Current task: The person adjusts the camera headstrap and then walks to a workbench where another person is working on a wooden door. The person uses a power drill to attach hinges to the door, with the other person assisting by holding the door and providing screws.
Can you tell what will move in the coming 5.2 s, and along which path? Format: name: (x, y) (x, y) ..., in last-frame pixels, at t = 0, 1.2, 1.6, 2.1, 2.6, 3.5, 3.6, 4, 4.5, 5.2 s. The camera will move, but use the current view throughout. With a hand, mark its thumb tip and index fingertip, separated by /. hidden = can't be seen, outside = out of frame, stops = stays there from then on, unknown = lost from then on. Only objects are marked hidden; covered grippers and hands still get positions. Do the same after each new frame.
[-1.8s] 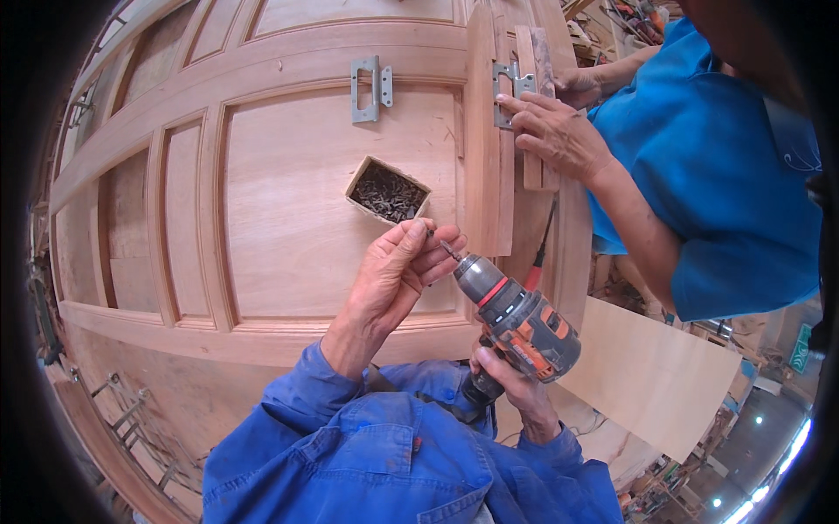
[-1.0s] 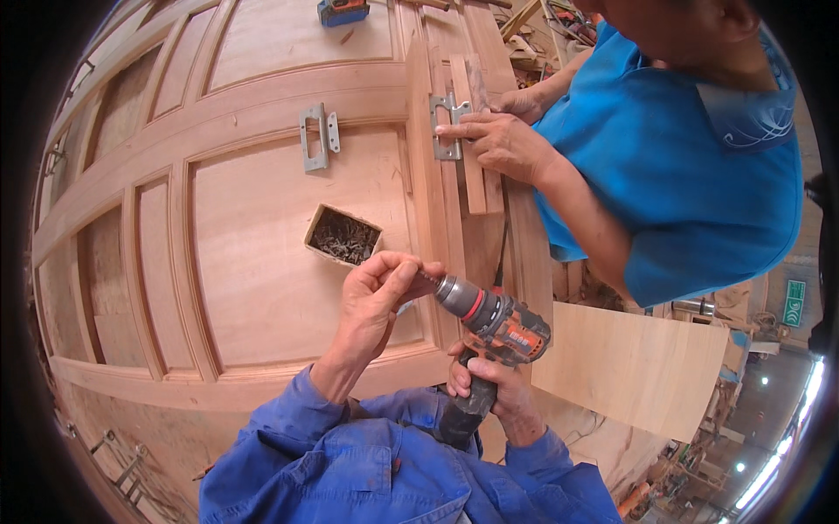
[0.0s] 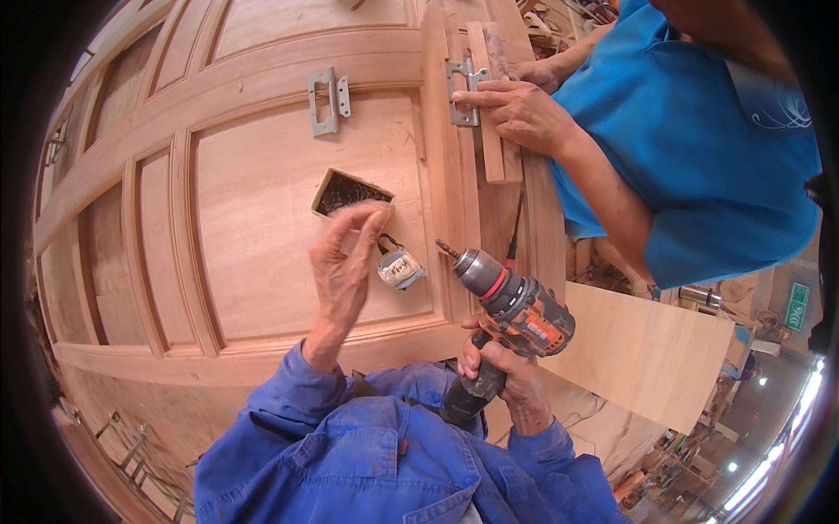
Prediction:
gray and orange cordless drill: (516, 317) (515, 354) (513, 360) (510, 337) (529, 345) (531, 371) (527, 371) (543, 353) (537, 348) (518, 360)
left hand: (384, 220)/(386, 215) (502, 247)/(530, 275) (427, 235)/(519, 290) (411, 222)/(514, 249) (444, 248)/(519, 263) (532, 275)/(566, 266) (521, 271)/(562, 261) (426, 269)/(574, 277) (501, 306)/(546, 304) (495, 320)/(509, 268)
right hand: (483, 345)/(465, 320) (457, 360)/(450, 357) (469, 376)/(445, 361) (470, 364)/(447, 347) (496, 380)/(462, 362) (478, 383)/(463, 357) (481, 382)/(466, 354) (533, 394)/(529, 380) (506, 384)/(493, 362) (460, 366)/(458, 348)

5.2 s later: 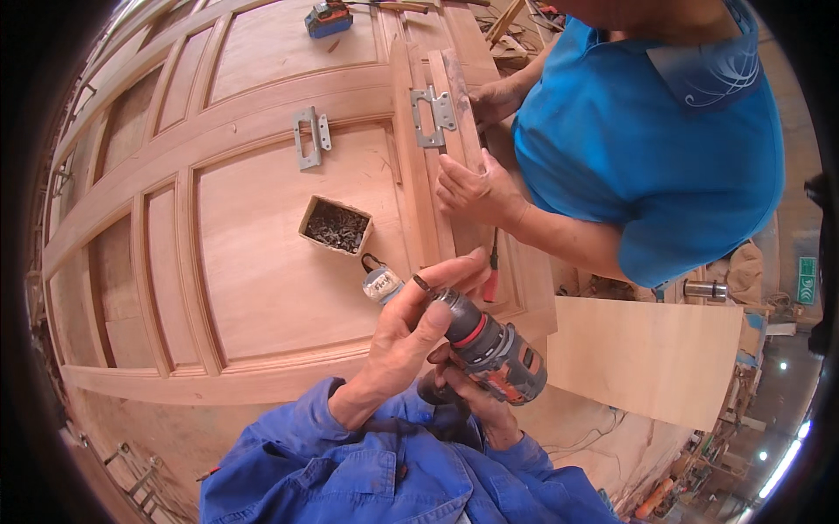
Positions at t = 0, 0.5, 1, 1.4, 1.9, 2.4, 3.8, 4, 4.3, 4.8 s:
gray and orange cordless drill: (492, 354) (339, 372) (216, 303) (234, 244) (244, 250) (243, 243) (309, 368) (304, 370) (266, 371) (219, 343)
red-handled metal file: (493, 266) (493, 266) (493, 266) (493, 266) hidden hidden (405, 379) (402, 360) (366, 352) (292, 317)
left hand: (446, 302)/(468, 261) (291, 342)/(341, 319) (204, 266)/(220, 265) (263, 226)/(245, 230) (272, 238)/(257, 237) (268, 231)/(254, 227) (357, 360)/(333, 352) (350, 364)/(326, 355) (308, 368)/(288, 357) (256, 351)/(240, 334)
right hand: (441, 369)/(438, 351) (355, 388)/(337, 344) (293, 166)/(299, 146) (394, 30)/(403, 35) outside (395, 21)/(399, 20) (421, 388)/(419, 369) (417, 375)/(416, 356) (376, 354)/(376, 341) (312, 333)/(307, 347)

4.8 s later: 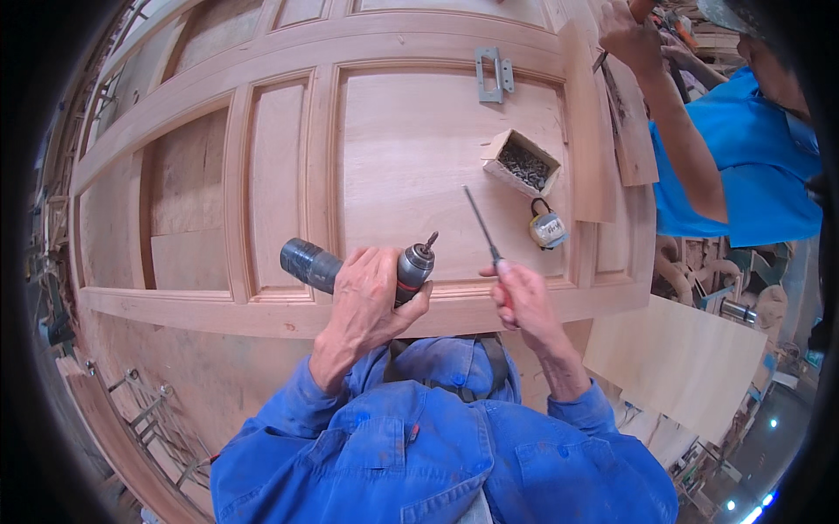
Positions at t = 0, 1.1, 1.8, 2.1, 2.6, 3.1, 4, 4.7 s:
gray and orange cordless drill: (371, 272) (391, 279) (434, 289) (432, 295) (412, 288) (412, 313) (417, 305) (430, 289)
red-handled metal file: (493, 252) (474, 232) (479, 227) (479, 227) (507, 242) (511, 318) (494, 236) (468, 233)
left hand: (421, 285)/(405, 265) (431, 290)/(414, 272) (480, 313)/(461, 289) (479, 316)/(460, 291) (447, 331)/(437, 301) (440, 303)/(433, 298) (447, 313)/(436, 296) (471, 303)/(466, 277)
right hand: (499, 271)/(482, 285) (484, 247)/(495, 240) (482, 260)/(472, 259) (486, 253)/(479, 242) (507, 275)/(505, 265) (486, 349)/(513, 320) (501, 262)/(509, 260) (468, 266)/(465, 260)

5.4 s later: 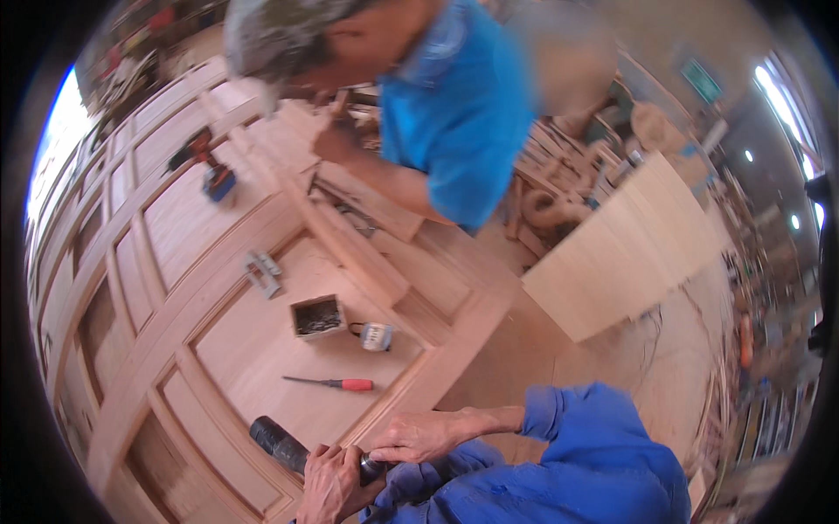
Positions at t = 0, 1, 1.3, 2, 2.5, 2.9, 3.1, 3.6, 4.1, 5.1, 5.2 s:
gray and orange cordless drill: (325, 462) (621, 361) (626, 300) (577, 174) (497, 114) (414, 120) (412, 126) (414, 121) (415, 121) (429, 101) (454, 93)
pliers with pale grips: hidden hidden hidden (355, 66) (355, 66) (355, 66) (355, 66) (355, 66) (347, 69) (494, 87) (497, 90)
left hand: (383, 477)/(357, 464) (641, 363)/(626, 358) (649, 299)/(635, 300) (588, 166)/(577, 174) (493, 104)/(492, 113) (419, 107)/(413, 114) (416, 114)/(409, 119) (419, 114)/(414, 117) (419, 113)/(413, 116) (440, 94)/(434, 101) (462, 86)/(456, 94)
right hand: (377, 461)/(386, 458) (645, 346)/(644, 353) (642, 290)/(643, 297) (580, 154)/(580, 159) (497, 83)/(499, 91) (443, 70)/(444, 76) (412, 65)/(409, 72) (350, 64)/(347, 68) (347, 67)/(346, 70) (498, 86)/(497, 91) (502, 89)/(500, 91)

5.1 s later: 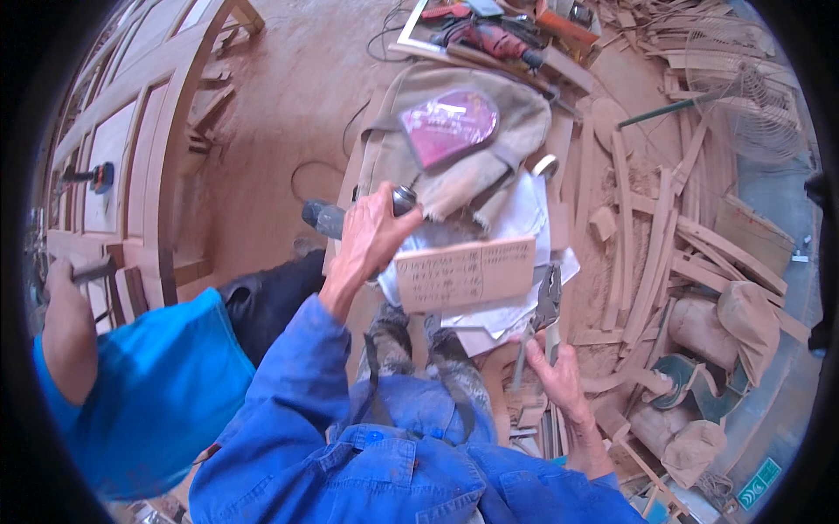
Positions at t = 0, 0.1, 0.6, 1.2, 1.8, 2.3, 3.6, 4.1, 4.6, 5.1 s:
gray and orange cordless drill: (367, 215) (378, 278) (415, 426) (412, 427) (432, 434) (439, 445) (439, 448) (438, 441) (431, 427) (432, 427)
pliers with pale grips: (540, 321) (535, 330) (494, 384) (491, 391) (500, 398) (506, 398) (489, 406) (492, 396) (491, 388) (495, 388)
left hand: (416, 216)/(393, 216) (432, 274)/(407, 270) (455, 423)/(437, 414) (453, 427)/(433, 411) (466, 440)/(450, 426) (473, 449)/(464, 435) (469, 449)/(467, 415) (477, 446)/(462, 422) (465, 419)/(448, 408) (470, 434)/(458, 420)
right hand: (525, 348)/(518, 343) (528, 356)/(527, 345) (525, 398)/(508, 373) (509, 403)/(508, 387) (525, 412)/(523, 394) (529, 410)/(533, 393) (522, 410)/(506, 390) (521, 411)/(518, 395) (522, 402)/(521, 384) (529, 401)/(523, 384)

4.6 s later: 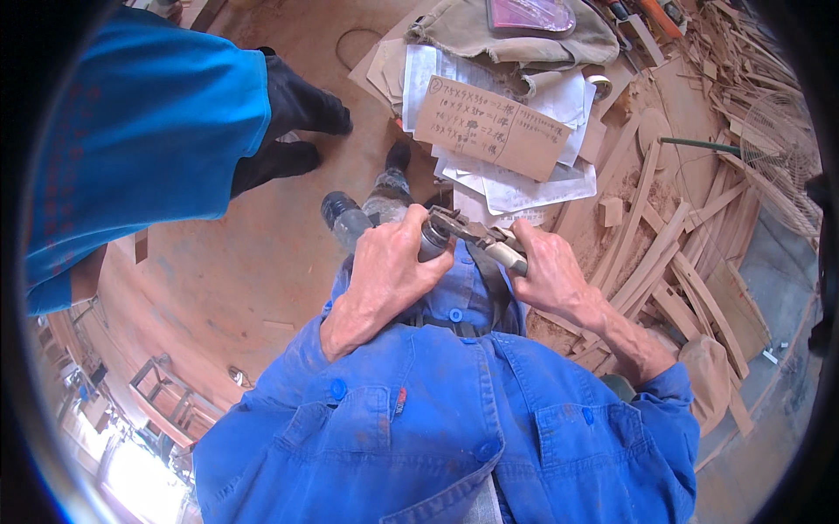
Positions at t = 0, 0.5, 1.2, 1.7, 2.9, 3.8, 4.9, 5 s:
gray and orange cordless drill: (400, 242) (402, 241) (394, 270) (383, 243) (387, 228) (394, 239) (396, 249) (397, 249)
pliers with pale grips: (482, 240) (487, 241) (466, 260) (451, 257) (463, 252) (466, 250) (462, 258) (464, 259)
left hand: (447, 247)/(431, 227) (447, 268)/(436, 248) (436, 288)/(433, 266) (420, 285)/(415, 257) (433, 271)/(430, 242) (434, 248)/(421, 226) (441, 259)/(429, 242) (436, 254)/(423, 238)
right hand: (513, 270)/(521, 242) (522, 270)/(525, 243) (505, 273)/(490, 220) (506, 261)/(488, 195) (511, 253)/(492, 186) (479, 287)/(484, 257) (487, 303)/(488, 274) (478, 302)/(480, 272)

